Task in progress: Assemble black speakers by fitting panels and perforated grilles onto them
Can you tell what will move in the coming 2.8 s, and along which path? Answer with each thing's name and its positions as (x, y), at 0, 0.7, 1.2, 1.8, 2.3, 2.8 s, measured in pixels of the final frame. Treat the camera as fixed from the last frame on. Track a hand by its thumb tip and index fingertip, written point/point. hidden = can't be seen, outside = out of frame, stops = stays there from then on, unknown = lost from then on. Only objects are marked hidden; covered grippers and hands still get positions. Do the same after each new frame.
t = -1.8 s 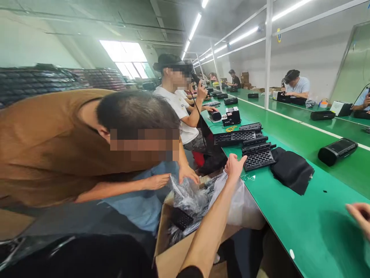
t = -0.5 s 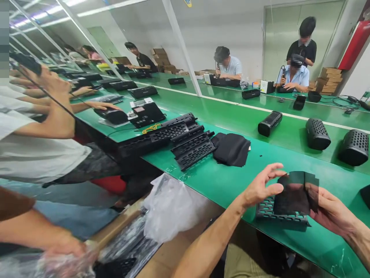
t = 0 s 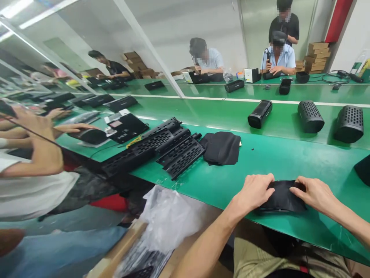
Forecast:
black mesh fabric sheet: (282, 195) (280, 200) (282, 206) (282, 207) (281, 206) (280, 204)
left hand: (273, 190)/(274, 186) (261, 187)/(258, 185) (261, 196)/(258, 189) (259, 192)/(259, 189) (257, 192)/(259, 188) (256, 193)/(258, 186)
right hand: (292, 188)/(299, 191) (295, 181)/(296, 186) (298, 190)/(298, 194) (299, 193)/(298, 193) (299, 198)/(297, 192) (302, 189)/(299, 191)

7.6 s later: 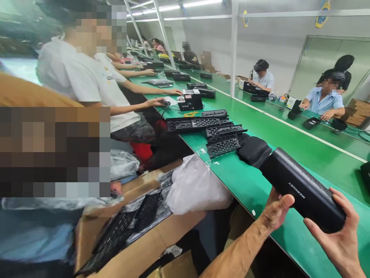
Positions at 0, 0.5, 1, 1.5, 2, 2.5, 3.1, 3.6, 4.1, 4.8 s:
black perforated grille: hidden hidden hidden hidden (308, 215) (310, 206) (308, 207) hidden hidden hidden
black speaker body: (304, 190) (316, 200) (312, 197) (314, 207) (309, 212) (310, 208) (308, 208) hidden hidden hidden
black perforated grille: (224, 147) (224, 147) (224, 147) (224, 147) (224, 147) (224, 147) (224, 147) (223, 148) (216, 149) (286, 222)
black mesh fabric sheet: hidden hidden hidden hidden hidden hidden hidden hidden (254, 153) (286, 160)
left hand: (288, 197)/(289, 170) (287, 198)/(283, 159) (290, 204)/(285, 168) (287, 207)/(281, 170) (285, 186)/(285, 184) (289, 184)/(288, 183) (289, 189)/(282, 172) (223, 150)/(220, 152) (202, 145)/(197, 156) (271, 203)/(267, 201)
right hand: (309, 220)/(338, 196) (335, 223)/(347, 196) (321, 218)/(325, 184) (342, 234)/(343, 199) (334, 206)/(323, 203) (331, 200)/(323, 202) (333, 217)/(321, 206) unknown

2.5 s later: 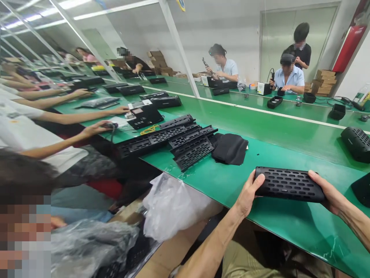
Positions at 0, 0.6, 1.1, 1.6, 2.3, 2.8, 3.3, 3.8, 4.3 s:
black perforated grille: (195, 154) (195, 154) (193, 156) (186, 159) (271, 206) (268, 203) (275, 201) (274, 203) (278, 201)
black mesh fabric sheet: hidden hidden hidden (229, 150) (258, 148) (268, 181) (275, 206) (274, 207) (278, 204)
left hand: (262, 172)/(265, 170) (262, 177)/(258, 160) (191, 159)/(189, 162) (164, 162)/(163, 174) (253, 194)/(250, 193) (269, 171)/(266, 173) (266, 194)/(266, 187) (260, 192)/(256, 192) (263, 189)/(258, 189)
right hand: (305, 172)/(301, 174) (307, 187)/(299, 179) unknown

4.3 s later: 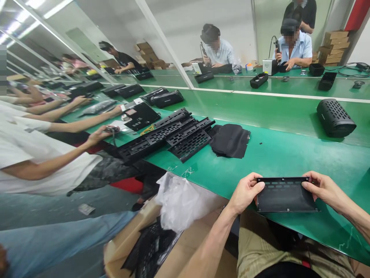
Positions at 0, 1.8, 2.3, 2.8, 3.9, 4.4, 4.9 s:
black perforated grille: (286, 195) (276, 194) (272, 199) (269, 204) hidden hidden hidden
black mesh fabric sheet: (286, 197) (275, 195) (272, 200) (269, 206) hidden hidden hidden
black speaker body: outside outside outside (352, 162) (285, 199) (278, 170) (297, 175)
right hand: (300, 181)/(301, 184) (309, 189)/(305, 187) outside (345, 163)/(359, 135) (279, 187)/(274, 147) (296, 191)/(314, 162) (324, 182)/(327, 150)

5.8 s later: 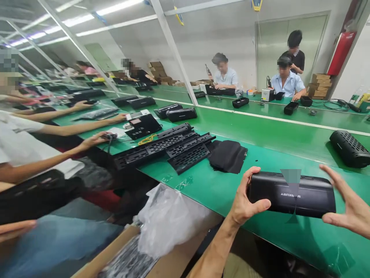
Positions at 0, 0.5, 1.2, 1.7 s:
black perforated grille: hidden (295, 209) (297, 199) (298, 194)
black speaker body: (292, 194) (296, 198) (298, 199) (298, 194)
left hand: (274, 204)/(262, 171) (270, 185)/(269, 177) (273, 176)/(273, 181) (270, 177)/(269, 173)
right hand: (316, 211)/(320, 169) (315, 182)/(309, 181) (313, 190)/(307, 195) (314, 186)/(308, 186)

